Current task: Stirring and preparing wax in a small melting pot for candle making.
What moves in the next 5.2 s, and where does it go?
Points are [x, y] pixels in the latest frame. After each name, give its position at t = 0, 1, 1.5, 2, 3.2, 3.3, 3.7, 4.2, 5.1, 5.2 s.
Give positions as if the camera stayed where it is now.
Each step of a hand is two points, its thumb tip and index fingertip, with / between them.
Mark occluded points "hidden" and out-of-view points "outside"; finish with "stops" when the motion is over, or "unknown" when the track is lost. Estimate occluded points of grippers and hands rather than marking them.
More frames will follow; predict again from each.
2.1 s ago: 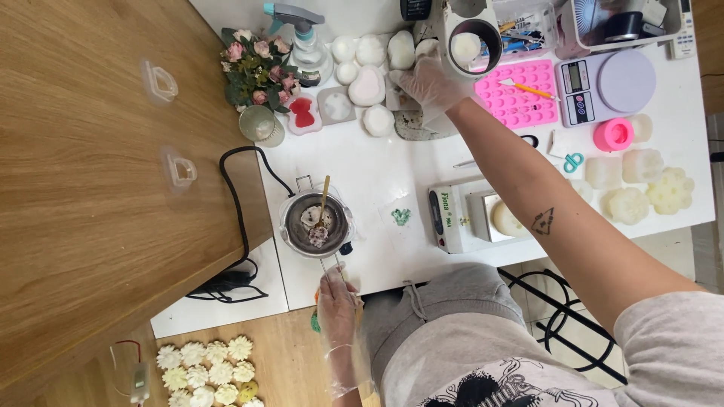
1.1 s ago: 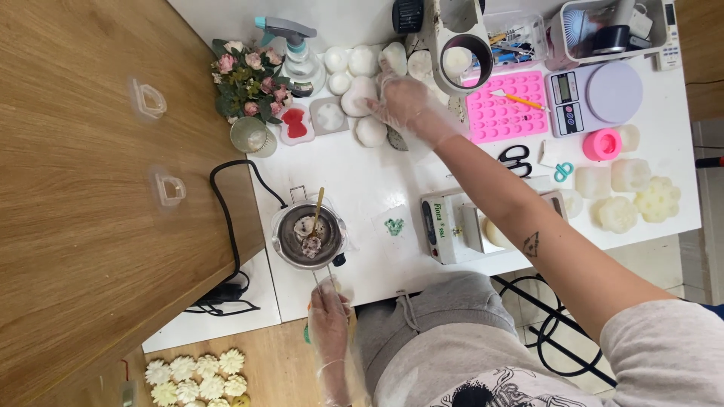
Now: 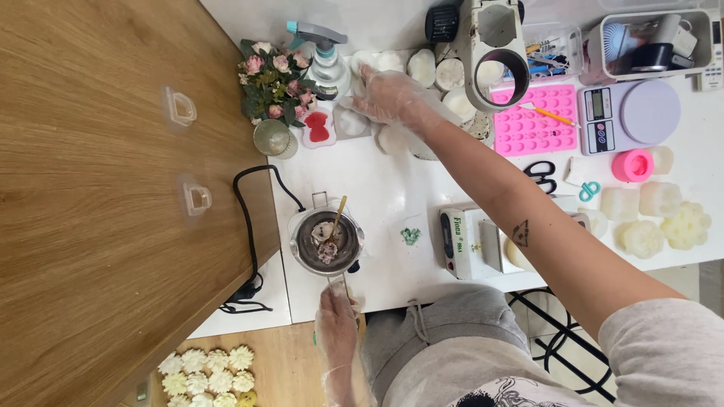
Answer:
right hand: [349, 102]/[366, 62] [361, 120]/[374, 102] [351, 127]/[360, 91] [345, 162]/[352, 130] [491, 80]/[479, 84] [508, 68]/[483, 70] [479, 84]/[469, 88] [494, 68]/[475, 75] [463, 93]/[478, 66] [463, 93]/[471, 71]

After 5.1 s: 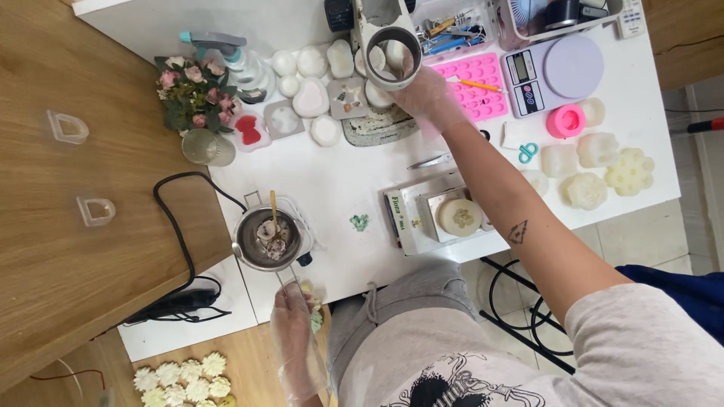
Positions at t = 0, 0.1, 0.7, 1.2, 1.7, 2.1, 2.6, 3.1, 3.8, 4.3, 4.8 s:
small gold stirring spoon: [274, 209] [274, 209] [274, 209] [274, 209] [274, 209] [274, 209] [274, 209] [273, 211] [265, 234] [267, 229] [269, 228]
speckled white wax chunks: [271, 239] [271, 239] [271, 239] [271, 239] [271, 239] [271, 239] [271, 239] [271, 239] [273, 234] [267, 225] [266, 223]
left hand: [295, 285]/[303, 284] [294, 284]/[303, 283] [299, 285]/[306, 284] [298, 281]/[303, 280] [301, 282]/[305, 281] [301, 280]/[302, 278] [296, 287]/[279, 284] [221, 397]/[202, 355] [244, 320]/[249, 312] [292, 267]/[308, 258] [283, 264]/[311, 265]
right hand: [382, 83]/[394, 54] [382, 82]/[390, 60] [389, 65]/[396, 48] [395, 76]/[398, 51] [395, 79]/[398, 64] [403, 91]/[410, 76] [314, 214]/[321, 172] [258, 190]/[277, 177] [263, 227]/[272, 223] [267, 224]/[272, 216] [270, 225]/[270, 216]

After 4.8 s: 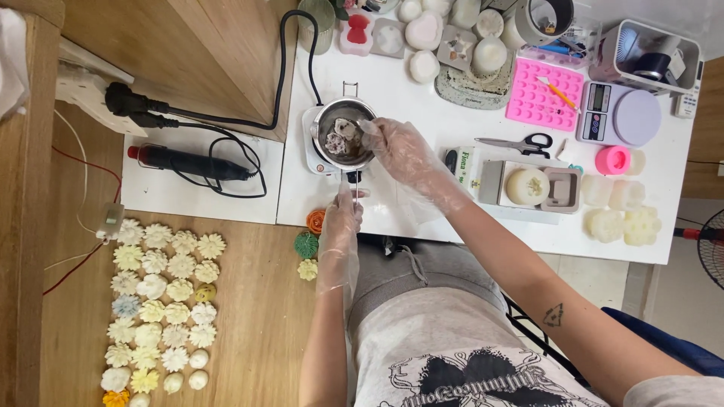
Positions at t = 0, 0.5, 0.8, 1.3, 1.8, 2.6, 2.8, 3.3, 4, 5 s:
small gold stirring spoon: [361, 135] [358, 137] [363, 124] [360, 127] [369, 129] [367, 132] [363, 123] [369, 122] [369, 131] [367, 137]
right hand: [368, 130]/[363, 125] [364, 132]/[368, 126] [368, 117]/[372, 115] [359, 124]/[365, 125] [367, 128]/[366, 126] [372, 134]/[364, 129] [368, 123]/[366, 122] [374, 117]/[373, 114] [375, 118]/[376, 127] [394, 113]/[384, 130]

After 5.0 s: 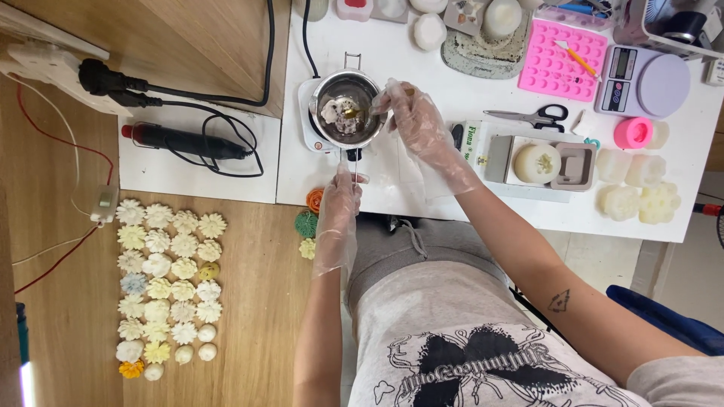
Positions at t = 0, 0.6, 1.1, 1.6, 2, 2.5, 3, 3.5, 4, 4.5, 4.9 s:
small gold stirring spoon: [363, 111] [365, 112] [359, 115] [367, 117] [363, 112] [369, 102] [370, 101] [372, 113] [368, 102] [359, 100] [357, 93]
right hand: [392, 83]/[383, 103] [383, 95]/[374, 107] [372, 99]/[368, 114] [371, 107]/[372, 113] [376, 107]/[374, 105] [374, 100]/[379, 103] [378, 103]/[379, 97] [375, 101]/[375, 110] [381, 104]/[380, 96] [372, 106]/[364, 97] [371, 100]/[361, 94]

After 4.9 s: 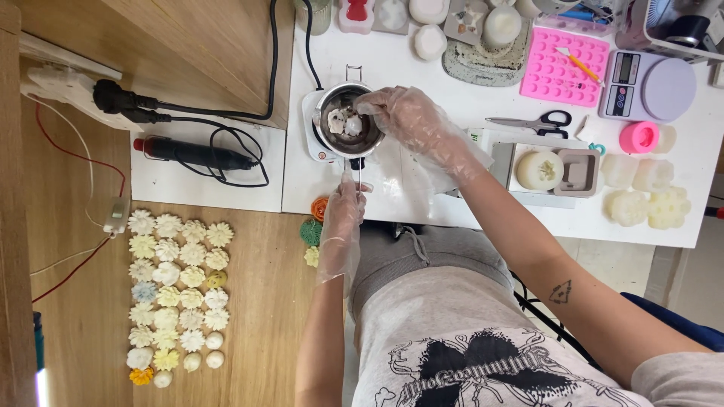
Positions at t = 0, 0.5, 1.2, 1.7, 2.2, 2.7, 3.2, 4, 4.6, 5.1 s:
small gold stirring spoon: [356, 104] [364, 101] [390, 136] [372, 133] [362, 119] [359, 121] [354, 122] [361, 124] [358, 124] [357, 129]
speckled white wax chunks: [344, 122] [351, 127] [375, 146] [341, 139] [335, 127] [339, 138] [341, 138] [337, 133] stops
left hand: [347, 172]/[368, 191] [346, 179]/[366, 196] [361, 186]/[379, 199] [344, 176]/[365, 192] [339, 168]/[359, 187] [340, 175]/[360, 187] stops
right hand: [370, 110]/[361, 104] [373, 102]/[368, 95] [402, 128]/[392, 121] [388, 122]/[384, 111] [367, 112]/[366, 106] [370, 113]/[367, 107] [357, 114]/[360, 109] [372, 122]/[371, 119] [364, 124]/[363, 120] [364, 123]/[363, 117]

